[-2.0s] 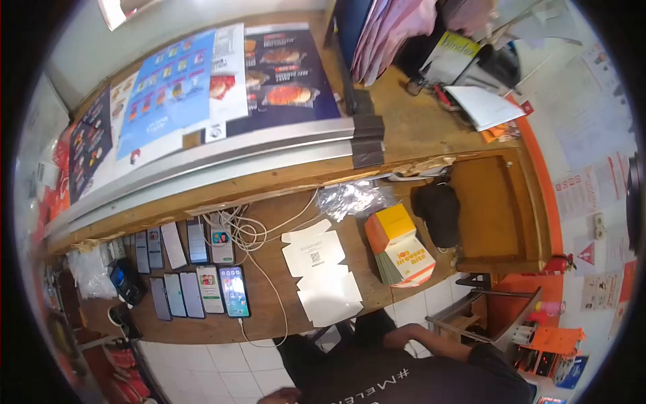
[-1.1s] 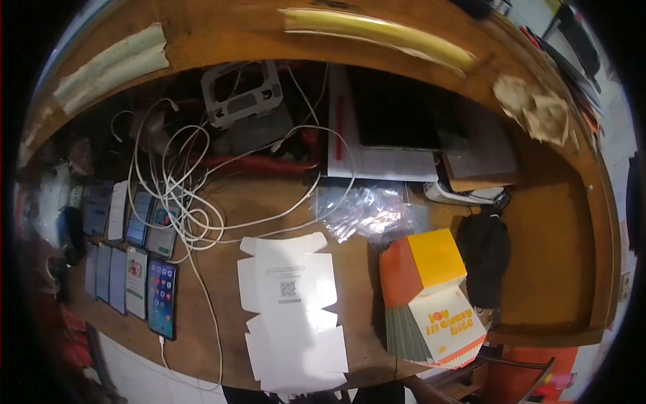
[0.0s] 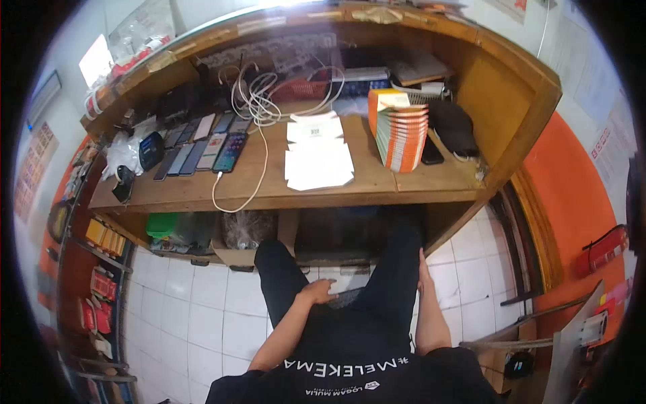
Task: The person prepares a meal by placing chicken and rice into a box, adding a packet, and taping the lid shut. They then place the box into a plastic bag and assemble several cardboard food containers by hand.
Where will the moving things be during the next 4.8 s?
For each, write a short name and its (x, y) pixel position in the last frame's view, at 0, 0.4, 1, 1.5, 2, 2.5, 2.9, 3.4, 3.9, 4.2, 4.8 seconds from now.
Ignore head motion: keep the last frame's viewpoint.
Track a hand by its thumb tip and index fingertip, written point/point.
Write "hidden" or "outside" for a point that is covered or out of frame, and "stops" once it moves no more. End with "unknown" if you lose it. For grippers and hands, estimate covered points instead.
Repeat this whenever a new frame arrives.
printed cardboard food box: (317, 151) (317, 151) (317, 151) (317, 151) (316, 149) (317, 149) (319, 146) (320, 137) (353, 88) (367, 90) (370, 111)
left hand: (337, 298)/(334, 281) (334, 300)/(331, 284) (338, 299)/(339, 291) (342, 234)/(342, 219) (311, 165)/(310, 157) (320, 154)/(320, 135) (315, 142)/(312, 124) (311, 154)/(309, 144) (327, 123)/(315, 100) (321, 115)/(319, 102) (336, 109)/(328, 102)
right hand: (422, 248)/(405, 252) (397, 254)/(392, 259) (394, 242)/(390, 253) (369, 202)/(372, 193) (333, 166)/(335, 163) (333, 168)/(331, 165) (334, 151)/(335, 152) (332, 128)/(333, 128) (329, 100)/(337, 89) (339, 105)/(347, 97) (338, 110)/(349, 100)

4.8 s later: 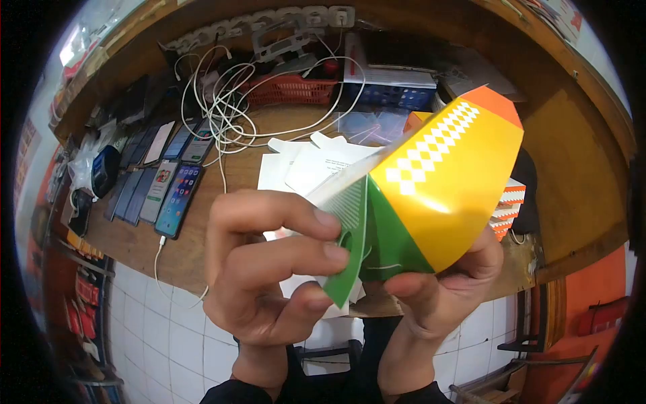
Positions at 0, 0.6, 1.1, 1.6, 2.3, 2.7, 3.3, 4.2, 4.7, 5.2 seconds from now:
printed cardboard food box: (424, 187) (398, 202) (358, 183) (239, 203) (212, 170) (246, 143) (263, 230) (234, 107) (400, 168) (419, 212)
left hand: (355, 291)/(329, 243) (323, 272)/(305, 254) (258, 226)/(215, 225) (201, 312)/(183, 205) (287, 260)/(242, 224) (318, 257)/(299, 232) (148, 349)/(169, 319) (175, 182)/(178, 168) (329, 218)/(311, 206) (314, 198)/(308, 181)
right hand: (362, 284)/(407, 232) (339, 271)/(358, 242) (388, 223)/(423, 191) (347, 247)/(344, 223) (293, 266)/(308, 256) (321, 247)/(325, 219) (342, 230)/(280, 214) (358, 195)/(403, 173) (381, 189)/(384, 172) (356, 215)/(354, 194)

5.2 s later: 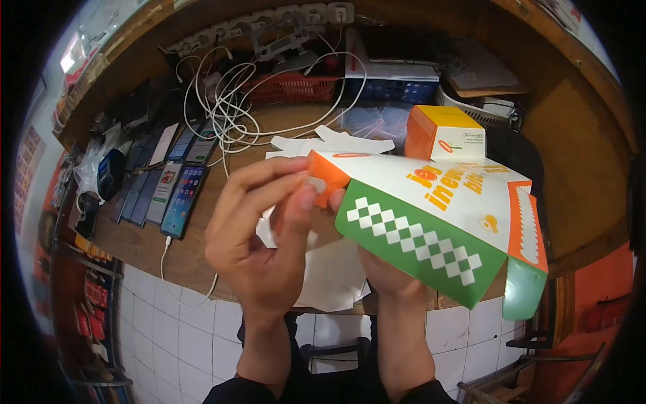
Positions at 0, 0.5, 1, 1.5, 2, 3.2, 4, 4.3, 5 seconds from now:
printed cardboard food box: (424, 207) (409, 221) (212, 134) (331, 119) (214, 196) (227, 198) (324, 189) (343, 222) (304, 206)
left hand: (311, 194)/(305, 176) (318, 213)/(309, 181) (209, 174)/(197, 172) (275, 180)/(230, 167) (271, 188)/(243, 170) (288, 234)/(260, 204) (284, 199)/(304, 161) (315, 224)/(327, 186) (134, 215)/(182, 154)
right hand: (357, 210)/(355, 189) (337, 218)/(338, 191) (330, 191)/(364, 140) (367, 177)/(381, 130) (312, 205)/(317, 180) (320, 193)/(328, 178) (356, 170)/(388, 136) (346, 191)/(362, 146) (350, 222)/(340, 189)

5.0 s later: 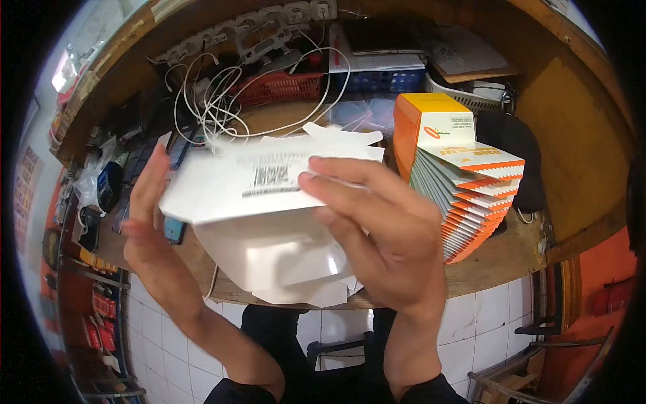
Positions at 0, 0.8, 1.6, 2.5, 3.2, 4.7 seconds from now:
printed cardboard food box: (278, 202) (269, 188) (257, 169) (312, 181) (322, 169) (261, 190)
left hand: (123, 221)/(165, 162) (178, 190)/(212, 179) (197, 201)/(189, 180) (281, 225)/(260, 205) (283, 204)/(276, 167) (250, 236)/(196, 197)
right hand: (326, 216)/(311, 183) (359, 168)/(324, 134) (328, 169)/(336, 157) (296, 211)/(304, 194) (285, 217)/(291, 184) (324, 201)/(326, 179)

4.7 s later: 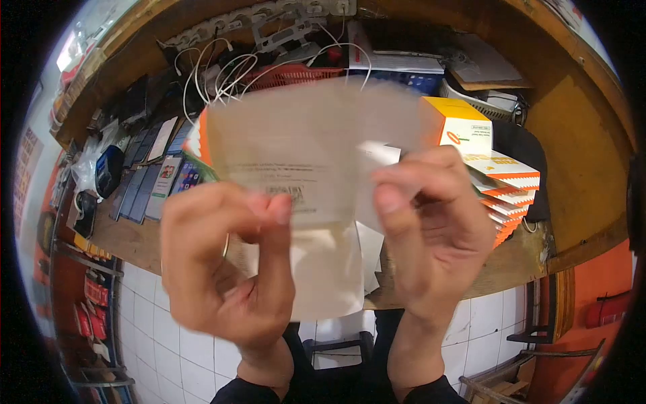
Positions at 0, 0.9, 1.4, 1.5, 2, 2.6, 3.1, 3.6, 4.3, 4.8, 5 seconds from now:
printed cardboard food box: (308, 182) (268, 176) (235, 180) (241, 181) (267, 168) (334, 161) (358, 210) (340, 219) (330, 219) (490, 129) (480, 140)
left hand: (290, 233)/(231, 185) (279, 209)/(257, 188) (261, 216)/(237, 209) (263, 214)/(241, 203) (264, 192)/(254, 189) (320, 197)/(294, 166) (335, 208)/(317, 177) (279, 166)/(303, 152) (274, 262)/(297, 186) (173, 278)/(141, 187) (188, 281)/(169, 202)
right hand: (373, 198)/(377, 176) (320, 217)/(309, 186) (295, 222)/(287, 190) (293, 226)/(283, 197) (297, 214)/(291, 187) (335, 206)/(342, 185) (343, 190)/(353, 186) (376, 173)/(376, 177) (369, 236)/(368, 239) (522, 149)/(513, 130) (506, 172)/(498, 152)

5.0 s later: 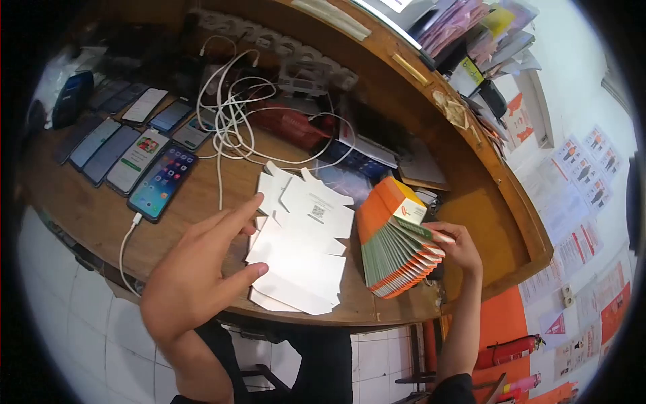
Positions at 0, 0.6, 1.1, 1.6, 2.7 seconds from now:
printed cardboard food box: (416, 220) (398, 220) (391, 226) (410, 219) (410, 219)
printed cardboard food box: (306, 242) (306, 242) (306, 242) (298, 242) (371, 189)
left hand: (262, 274)/(259, 196) (275, 267)/(269, 202) (284, 261)/(286, 205) (257, 266)/(255, 244) (348, 248)/(360, 230)
right hand: (431, 240)/(427, 229) (409, 236)/(407, 204) (372, 256)/(381, 220) (294, 307)/(297, 277) (368, 234)/(383, 220)

